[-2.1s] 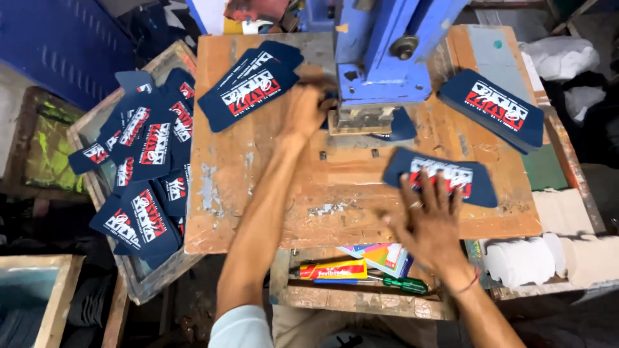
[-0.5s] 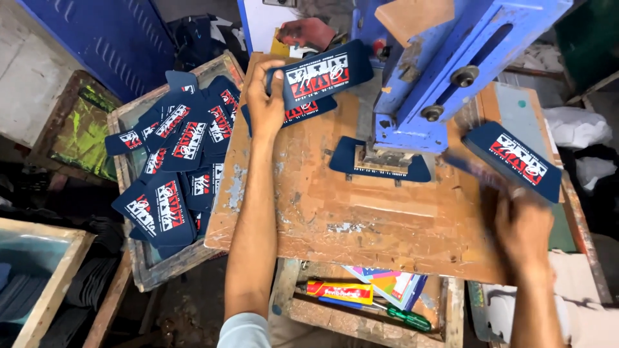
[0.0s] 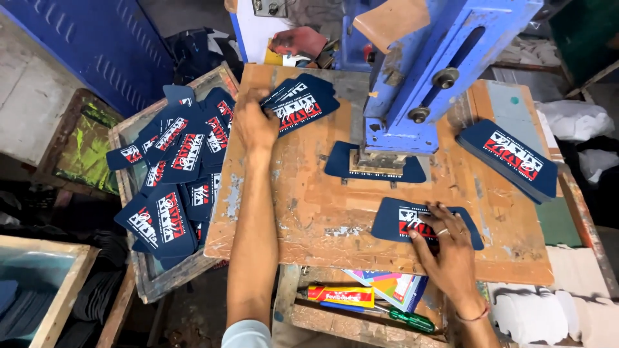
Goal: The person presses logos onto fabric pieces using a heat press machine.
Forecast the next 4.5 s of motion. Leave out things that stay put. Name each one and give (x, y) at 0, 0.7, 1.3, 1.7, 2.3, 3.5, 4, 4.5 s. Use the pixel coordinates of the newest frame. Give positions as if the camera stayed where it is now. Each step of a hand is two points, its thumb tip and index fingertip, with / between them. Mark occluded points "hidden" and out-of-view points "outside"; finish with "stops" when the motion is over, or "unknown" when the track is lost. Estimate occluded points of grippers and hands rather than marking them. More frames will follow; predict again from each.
small stack of navy logo fabric pieces: (288, 106) (288, 106) (288, 106) (288, 106) (288, 106) (214, 99) (215, 117) (215, 117)
navy logo fabric piece: (375, 163) (389, 140) (334, 102) (327, 92) (312, 110) (220, 91) (211, 110) (211, 110)
navy logo fabric piece: (427, 224) (466, 196) (392, 159) (382, 162) stops
left hand: (265, 110)/(263, 92) (370, 123)/(366, 115) (302, 91)/(308, 85) (287, 85)/(292, 79) (285, 107)/(284, 86) (216, 101)/(194, 92) (192, 212)/(191, 210) (242, 295)/(243, 293)
right hand: (411, 232)/(422, 216) (409, 216)/(435, 185) (338, 188)/(358, 165) (330, 196)/(347, 166) (385, 237)/(390, 220) (389, 235)/(395, 219) (391, 234)/(396, 220) (415, 207)/(419, 198)

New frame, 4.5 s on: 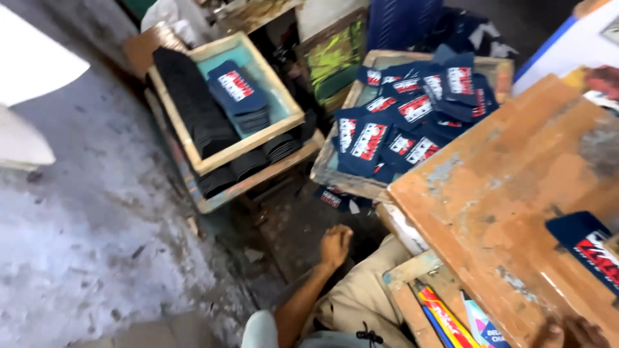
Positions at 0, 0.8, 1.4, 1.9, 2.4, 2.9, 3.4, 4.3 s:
navy logo fabric piece: (598, 256) (598, 256) (598, 256) (598, 256) (598, 256) (598, 256) (598, 256) (618, 255)
left hand: (347, 230)/(347, 231) (355, 261)/(351, 250) (355, 262)/(351, 252) (351, 245)/(350, 242) (443, 188)/(443, 179) outside (598, 127)/(589, 118) (588, 210)/(602, 202)

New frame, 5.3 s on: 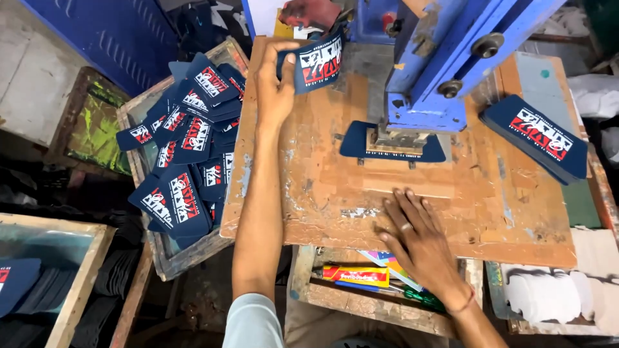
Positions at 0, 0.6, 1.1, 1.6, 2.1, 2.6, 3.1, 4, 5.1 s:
navy logo fabric piece: (317, 62) (286, 80) (287, 87) (287, 87) hidden hidden hidden hidden hidden
navy logo fabric piece: (392, 143) (392, 143) (394, 142) (370, 81) (326, 63) (321, 59) (286, 81) (283, 90) hidden
navy logo fabric piece: (539, 134) (522, 134) (457, 197) (454, 151) (396, 144) (392, 141) (392, 141) (364, 87) (325, 56)
navy logo fabric piece: hidden hidden (547, 132) (547, 132) (547, 132) (547, 132) (490, 191) (463, 163) (393, 141)
left hand: (290, 54)/(293, 46) (267, 78)/(255, 52) (358, 131)/(357, 118) (350, 83)/(354, 71) (290, 55)/(292, 49) (281, 51)/(284, 44) (273, 82)/(264, 68) (341, 86)/(345, 76) (282, 49)/(285, 44)
right hand: (381, 236)/(386, 198) (521, 162)/(532, 143) (436, 215)/(450, 194) (397, 185)/(418, 150) (349, 186)/(361, 152) (430, 218)/(440, 185) (475, 197)/(479, 184) (407, 191)/(431, 156) (504, 163)/(539, 132)

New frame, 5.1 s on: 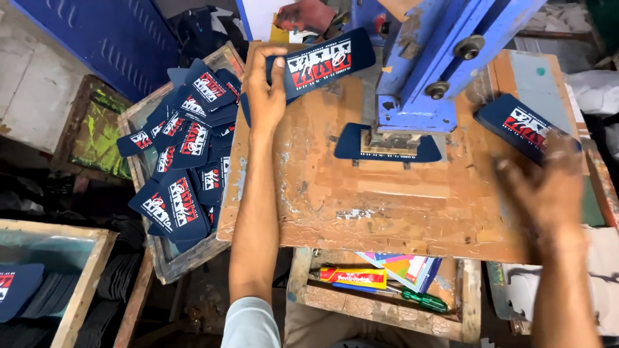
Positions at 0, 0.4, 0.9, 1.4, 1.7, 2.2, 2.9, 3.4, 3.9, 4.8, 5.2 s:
navy logo fabric piece: (320, 64) (292, 85) (293, 92) (293, 92) hidden hidden hidden hidden hidden hidden hidden
navy logo fabric piece: (388, 144) (388, 144) (402, 146) (343, 80) (309, 88) (311, 82) (311, 82) (311, 82) (311, 82) hidden hidden
navy logo fabric piece: (527, 129) (466, 202) (446, 203) (448, 156) (396, 145) (396, 141) (396, 141) (402, 143) (348, 69) (322, 61) (326, 56)
navy logo fabric piece: hidden (549, 135) (549, 135) (549, 135) (549, 135) (549, 135) (467, 199) (466, 203) (478, 149) (395, 140) (392, 141)
left hand: (279, 57)/(282, 53) (269, 80)/(260, 57) (365, 134)/(363, 123) (313, 84)/(318, 74) (283, 92)/(282, 71) (308, 109)/(290, 77) (311, 100)/(288, 68) (365, 132)/(365, 117) (321, 68)/(327, 60) (284, 60)/(288, 52) (284, 54)/(289, 46)
right hand: (499, 167)/(532, 136) (458, 217)/(466, 197) (419, 226)/(432, 199) (393, 183)/(414, 151) (338, 187)/(352, 150) (408, 217)/(417, 187) (454, 219)/(460, 206) (431, 219)/(443, 198) (396, 173)/(414, 155) (345, 183)/(361, 149) (379, 223)/(384, 186)

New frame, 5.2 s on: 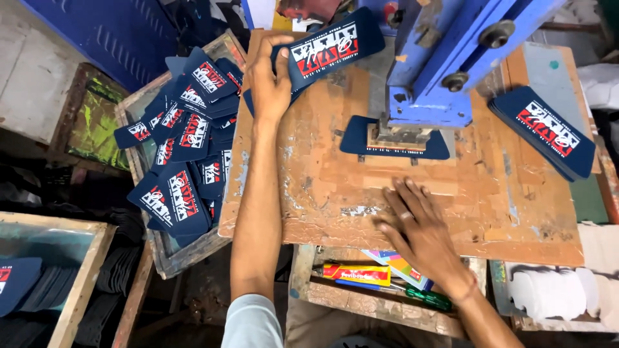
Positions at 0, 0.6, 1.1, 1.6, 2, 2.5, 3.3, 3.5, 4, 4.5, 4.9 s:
navy logo fabric piece: (327, 50) (314, 61) (300, 84) (300, 84) hidden hidden hidden hidden hidden hidden hidden
navy logo fabric piece: (395, 139) (395, 139) (395, 141) (397, 115) (319, 59) (329, 54) (318, 85) stops
navy logo fabric piece: (545, 130) (521, 160) (465, 199) (481, 185) (396, 138) (393, 141) (393, 141) (393, 141) (407, 131) (336, 58) (334, 52)
navy logo fabric piece: hidden (547, 131) (547, 131) (547, 131) (547, 131) (547, 131) (458, 201) (454, 194) (461, 199) (399, 139) (394, 141)
left hand: (281, 48)/(287, 39) (273, 61)/(274, 46) (357, 126)/(355, 115) (366, 97)/(371, 85) (286, 52)/(293, 44) (285, 48)/(289, 42) (284, 83)/(289, 65) (325, 91)/(317, 69) (374, 113)/(374, 104) (312, 55)/(314, 48) (289, 47)/(288, 43)
right hand: (381, 226)/(387, 187) (529, 181)/(527, 176) (445, 208)/(454, 197) (422, 207)/(449, 172) (346, 180)/(360, 143) (385, 236)/(394, 197) (453, 220)/(460, 207) (444, 212)/(454, 200) (411, 245)/(430, 203) (354, 178)/(368, 142) (370, 218)/(377, 180)

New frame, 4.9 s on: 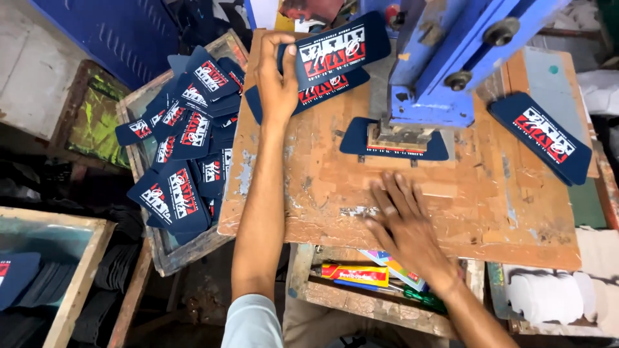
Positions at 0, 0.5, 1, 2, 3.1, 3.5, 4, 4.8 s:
navy logo fabric piece: (334, 51) (324, 56) (317, 85) (317, 85) (317, 85) hidden hidden hidden
navy logo fabric piece: (394, 140) (394, 140) (394, 140) (342, 68) (290, 53) (289, 70) (289, 70) hidden
navy logo fabric piece: (543, 135) (535, 123) (469, 203) (401, 144) (398, 142) (398, 142) (401, 136) (337, 54)
navy logo fabric piece: hidden hidden (549, 137) (549, 137) (536, 127) (525, 191) (470, 203) (402, 140)
navy logo fabric piece: hidden hidden hidden hidden hidden (530, 193) (542, 206) (542, 206)
left hand: (289, 45)/(288, 41) (278, 49)/(275, 43) (338, 98)/(334, 97) (315, 60)/(318, 55) (256, 60)/(255, 53) (305, 75)/(298, 61) (364, 120)/(364, 107) (292, 50)/(299, 44)
right hand: (368, 219)/(376, 180) (511, 144)/(548, 124) (453, 215)/(464, 203) (355, 184)/(370, 147) (519, 148)/(540, 127) (506, 211)/(514, 203) (450, 228)/(461, 210) (349, 184)/(362, 149)

